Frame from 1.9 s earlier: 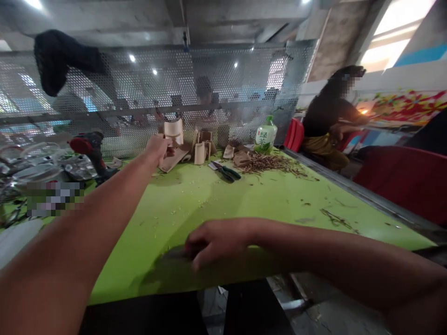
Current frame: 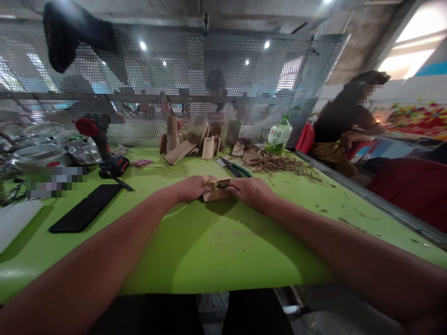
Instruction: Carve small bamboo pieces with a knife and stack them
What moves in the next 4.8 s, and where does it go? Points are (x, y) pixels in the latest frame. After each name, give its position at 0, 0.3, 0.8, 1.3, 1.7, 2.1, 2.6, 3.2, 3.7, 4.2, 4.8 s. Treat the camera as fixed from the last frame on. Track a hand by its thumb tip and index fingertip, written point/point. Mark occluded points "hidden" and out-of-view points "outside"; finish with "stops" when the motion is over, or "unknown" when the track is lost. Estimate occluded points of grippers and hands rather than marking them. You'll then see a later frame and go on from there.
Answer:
right hand: (229, 187)/(231, 190) (230, 186)/(234, 190) (227, 187)/(230, 190) (225, 190)/(232, 196) (225, 187)/(231, 191) (224, 189)/(229, 193) (224, 190)/(231, 197) (226, 192)/(233, 197) (228, 193)/(235, 198) (229, 190)/(235, 193) (225, 195)/(236, 198)

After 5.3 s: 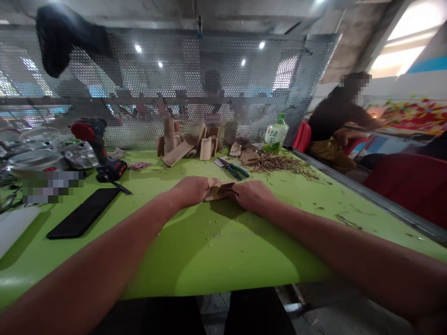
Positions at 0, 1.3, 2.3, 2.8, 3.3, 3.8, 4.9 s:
left hand: (210, 190)/(217, 180) (209, 191)/(217, 181) (211, 192)/(216, 186) (209, 189)/(215, 189) (213, 187)/(214, 189) (208, 189)/(213, 186) (211, 187)/(210, 188)

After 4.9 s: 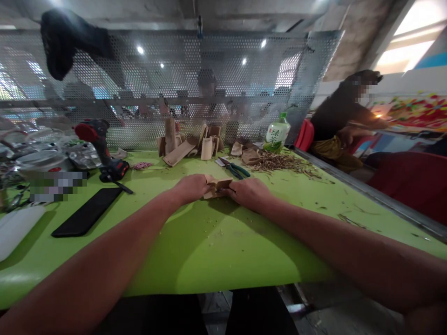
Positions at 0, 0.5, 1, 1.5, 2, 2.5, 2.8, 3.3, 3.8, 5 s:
left hand: (212, 186)/(211, 187) (209, 185)/(210, 184) (214, 188)/(215, 189) (213, 188)/(212, 187) (211, 188)/(214, 184) (211, 190)/(218, 187) (211, 190)/(217, 187) (211, 193)/(217, 194) stops

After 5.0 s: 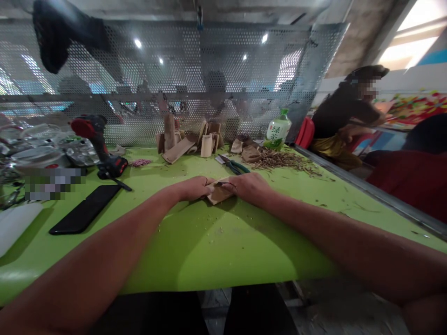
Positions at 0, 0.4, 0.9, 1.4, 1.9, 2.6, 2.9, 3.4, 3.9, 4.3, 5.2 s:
red-handled utility knife: (230, 184) (230, 185) (231, 188) (233, 184) (233, 187) (232, 186) (233, 185) (236, 183) (234, 188) (236, 188) (248, 175)
right hand: (222, 185)/(231, 188) (224, 186)/(232, 189) (225, 186)/(234, 190) (225, 185)/(235, 188) (226, 186)/(236, 190) (224, 188)/(235, 192) (225, 189)/(233, 193) (227, 186)/(236, 188) (224, 189)/(234, 194) (226, 190)/(233, 192) (235, 184)/(236, 176)

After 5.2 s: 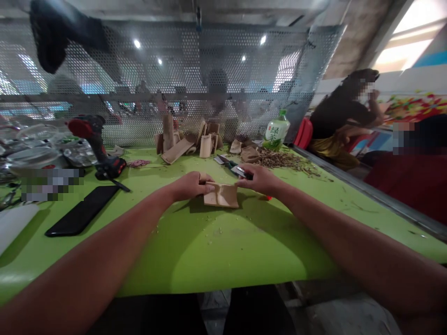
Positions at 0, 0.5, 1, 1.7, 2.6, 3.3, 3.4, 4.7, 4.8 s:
curved bamboo piece: (221, 195) (223, 173) (220, 169) (215, 169) (222, 181) (220, 193) stops
red-handled utility knife: (247, 176) (249, 186) (245, 190) (241, 189) (243, 183) (233, 185) stops
left hand: (215, 189)/(215, 189) (211, 163)/(218, 164) (226, 182)/(225, 172) (212, 175)/(213, 165) (221, 173)/(223, 167) (212, 185)/(208, 189) stops
right hand: (234, 185)/(235, 177) (232, 182)/(233, 181) (224, 185)/(226, 183) (227, 183)/(230, 183) (232, 186)/(235, 185) (228, 186)/(233, 189) (227, 186)/(233, 189) (232, 189)/(229, 188) (234, 190)/(230, 188)

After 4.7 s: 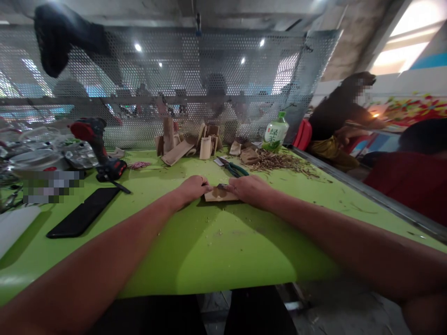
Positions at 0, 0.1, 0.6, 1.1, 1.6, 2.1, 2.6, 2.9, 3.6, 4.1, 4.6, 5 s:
red-handled utility knife: (231, 188) (231, 188) (232, 191) (237, 182) (241, 182) (233, 186) (233, 191) (235, 186) (232, 189) (233, 190) (235, 189) (235, 185)
left hand: (211, 189)/(208, 192) (211, 189)/(207, 192) (211, 190)/(207, 193) (214, 186)/(212, 188) (221, 203)/(217, 191) (220, 202)/(216, 195) (220, 203)/(216, 197) (220, 203)/(215, 196) (221, 202)/(213, 198) (222, 203)/(210, 200) (223, 205)/(212, 199) (222, 204)/(214, 196)
right hand: (232, 191)/(229, 190) (234, 191)/(230, 190) (234, 193)/(227, 193) (234, 185)/(234, 185) (232, 184)/(240, 189) (230, 185)/(239, 192) (232, 191)/(233, 193) (230, 184)/(238, 191) (230, 188)/(233, 191) (237, 192)/(230, 192) (231, 187)/(240, 194) (229, 186)/(239, 191)

